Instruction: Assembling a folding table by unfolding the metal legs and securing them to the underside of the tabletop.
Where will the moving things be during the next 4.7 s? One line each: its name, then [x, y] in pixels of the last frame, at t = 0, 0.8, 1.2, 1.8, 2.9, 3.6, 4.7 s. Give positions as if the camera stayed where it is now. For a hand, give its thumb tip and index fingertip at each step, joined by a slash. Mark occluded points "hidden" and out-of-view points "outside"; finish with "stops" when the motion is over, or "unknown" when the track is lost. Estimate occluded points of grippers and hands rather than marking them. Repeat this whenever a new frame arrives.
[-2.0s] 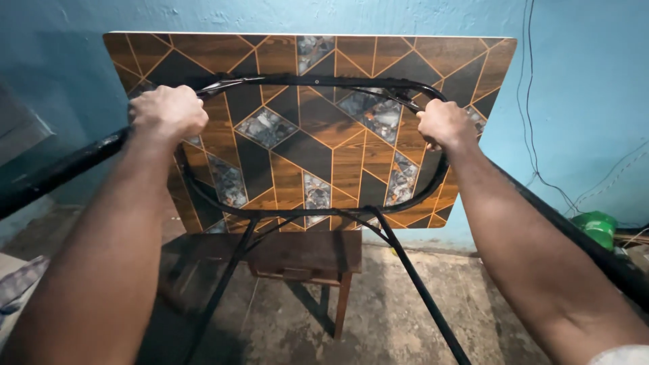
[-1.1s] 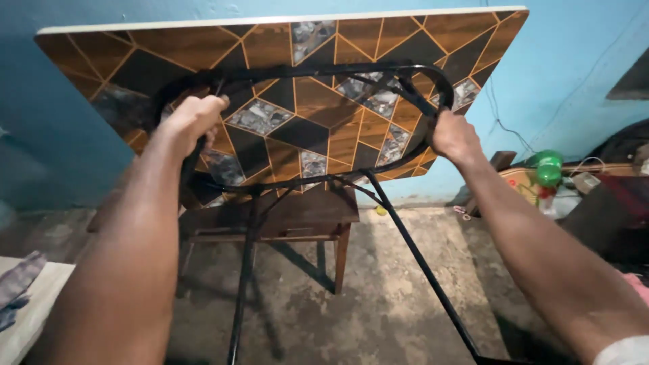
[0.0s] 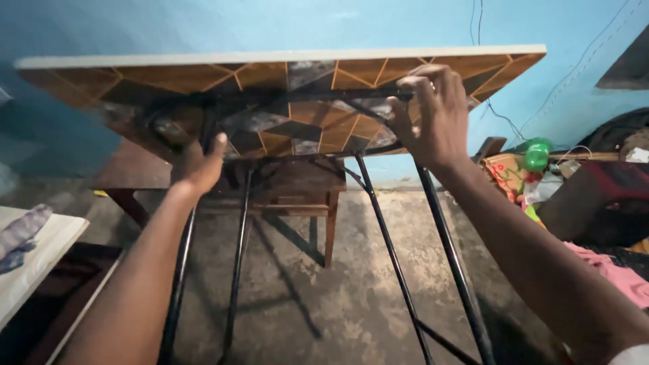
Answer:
folding table with geometric patterned top and black metal legs: [296, 120] [290, 137] [300, 148] [306, 168] [299, 210] [308, 231] [308, 239]
left hand: [224, 135]/[203, 135] [215, 175]/[203, 178] [234, 141]/[197, 126] [246, 189]/[230, 173] [247, 270]/[239, 264] [262, 333]/[265, 299] [170, 295]/[148, 298]
right hand: [391, 105]/[405, 86] [341, 119]/[346, 93] [348, 136]/[353, 117] [358, 173]/[363, 165] [381, 233]/[359, 220] [384, 294]/[357, 264] [390, 305]/[361, 274]

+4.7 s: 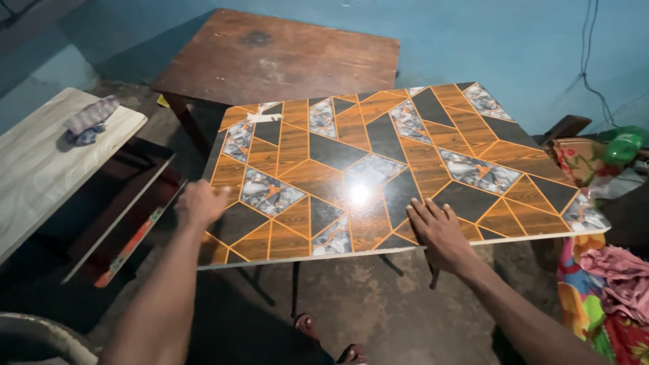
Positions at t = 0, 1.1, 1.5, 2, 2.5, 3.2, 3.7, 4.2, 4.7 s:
folding table with geometric patterned top and black metal legs: [363, 164] [351, 170] [349, 170] [349, 174] [352, 174] [353, 178] [365, 173] [374, 175] [375, 173]
left hand: [228, 190]/[208, 190] [205, 199]/[194, 220] [203, 196]/[192, 218] [204, 191]/[195, 212] [207, 192]/[189, 214] [205, 202]/[195, 223] [194, 229]/[177, 252] [249, 257]/[262, 246] [292, 248]/[296, 245]
right hand: [431, 242]/[409, 207] [429, 253]/[403, 217] [424, 249]/[401, 217] [420, 257]/[402, 224] [423, 257]/[402, 224] [426, 264]/[403, 229] [434, 266]/[414, 227] [443, 259]/[421, 224] [442, 259]/[423, 217]

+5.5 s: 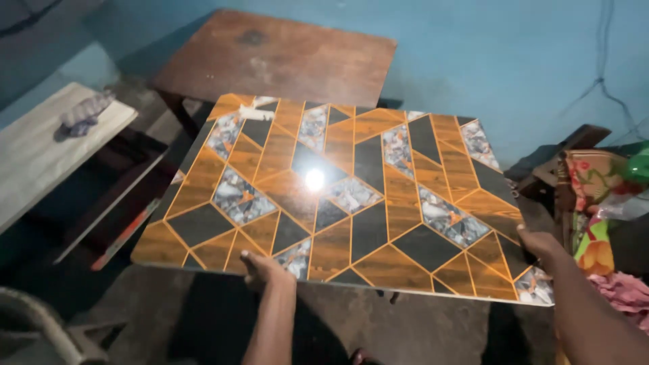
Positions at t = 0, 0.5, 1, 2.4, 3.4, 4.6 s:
folding table with geometric patterned top and black metal legs: [335, 182] [371, 182] [439, 189] [529, 262] [544, 247] outside
left hand: [246, 252]/[256, 272] [242, 249]/[249, 269] [256, 270]/[261, 287] [310, 305]/[305, 318] [303, 293]/[259, 303] [348, 309]/[316, 288]
right hand: [523, 226]/[522, 248] [517, 199]/[520, 219] [534, 191]/[538, 201] [601, 210]/[598, 212] [605, 223]/[611, 235] [627, 296]/outside

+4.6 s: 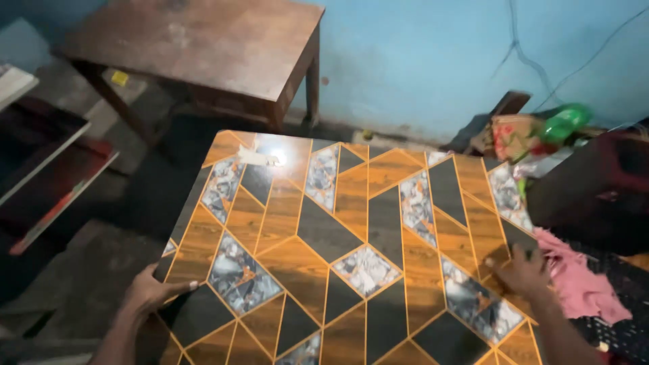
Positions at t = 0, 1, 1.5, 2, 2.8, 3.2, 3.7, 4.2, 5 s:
folding table with geometric patterned top and black metal legs: [347, 247] [358, 186] [394, 219] [394, 219] [394, 219] [394, 219] [394, 219] [394, 219] [363, 191]
left hand: [194, 285]/[173, 266] [224, 227]/[203, 215] [294, 249]/[285, 221] [321, 263]/[309, 244] [256, 232]/[243, 220] [242, 207]/[226, 192] [234, 212]/[208, 191] [240, 217]/[209, 186] [218, 220]/[185, 197]
right hand: [493, 261]/[519, 241] [473, 283]/[500, 259] [450, 306]/[473, 278] [444, 306]/[454, 291] [495, 284]/[510, 277] [506, 292]/[514, 287] [508, 315]/[532, 287] [507, 316]/[538, 286] [495, 314]/[520, 299]

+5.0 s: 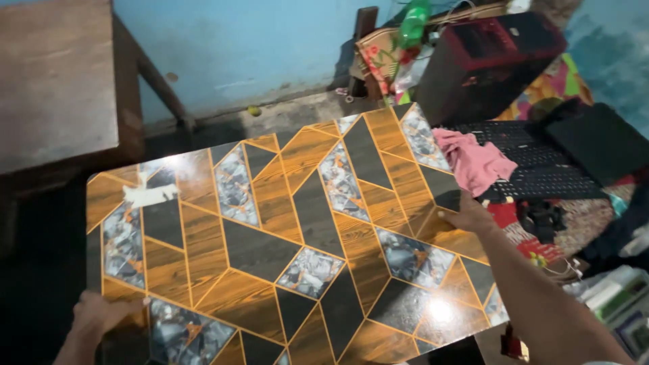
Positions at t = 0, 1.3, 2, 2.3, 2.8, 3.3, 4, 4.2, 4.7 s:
folding table with geometric patterned top and black metal legs: [284, 253] [297, 268] [371, 217] [364, 196] [343, 137] [325, 94] [282, 49] [276, 46] [273, 47]
left hand: [144, 300]/[83, 302] [152, 271]/[117, 288] [188, 239]/[160, 247] [187, 223]/[164, 232] [183, 181]/[164, 192] [169, 156]/[144, 174] [154, 101]/[135, 120] [154, 90]/[140, 102] [160, 95]/[150, 111]
right hand: [439, 217]/[451, 192] [466, 176]/[479, 168] [488, 153]/[500, 149] [490, 140]/[500, 140] [476, 112]/[486, 115] [453, 86]/[466, 87] [427, 66]/[436, 69] [424, 67]/[434, 70] [420, 58]/[433, 62]

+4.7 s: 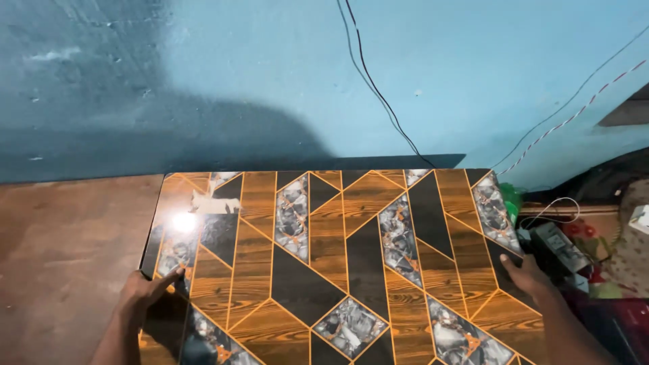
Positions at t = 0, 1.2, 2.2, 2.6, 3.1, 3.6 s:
folding table with geometric patterned top and black metal legs: [324, 296] [323, 275] [328, 271] [319, 263] stops
left hand: [182, 270]/[167, 279] [185, 259]/[166, 265] [190, 260]/[164, 275] [207, 242]/[190, 249] [249, 265]/[216, 239] [246, 308]/[237, 296]
right hand: [504, 255]/[518, 256] [489, 241]/[508, 232] [483, 251]/[497, 242] [477, 264]/[508, 249] [421, 277]/[444, 254] [386, 309]/[396, 281]

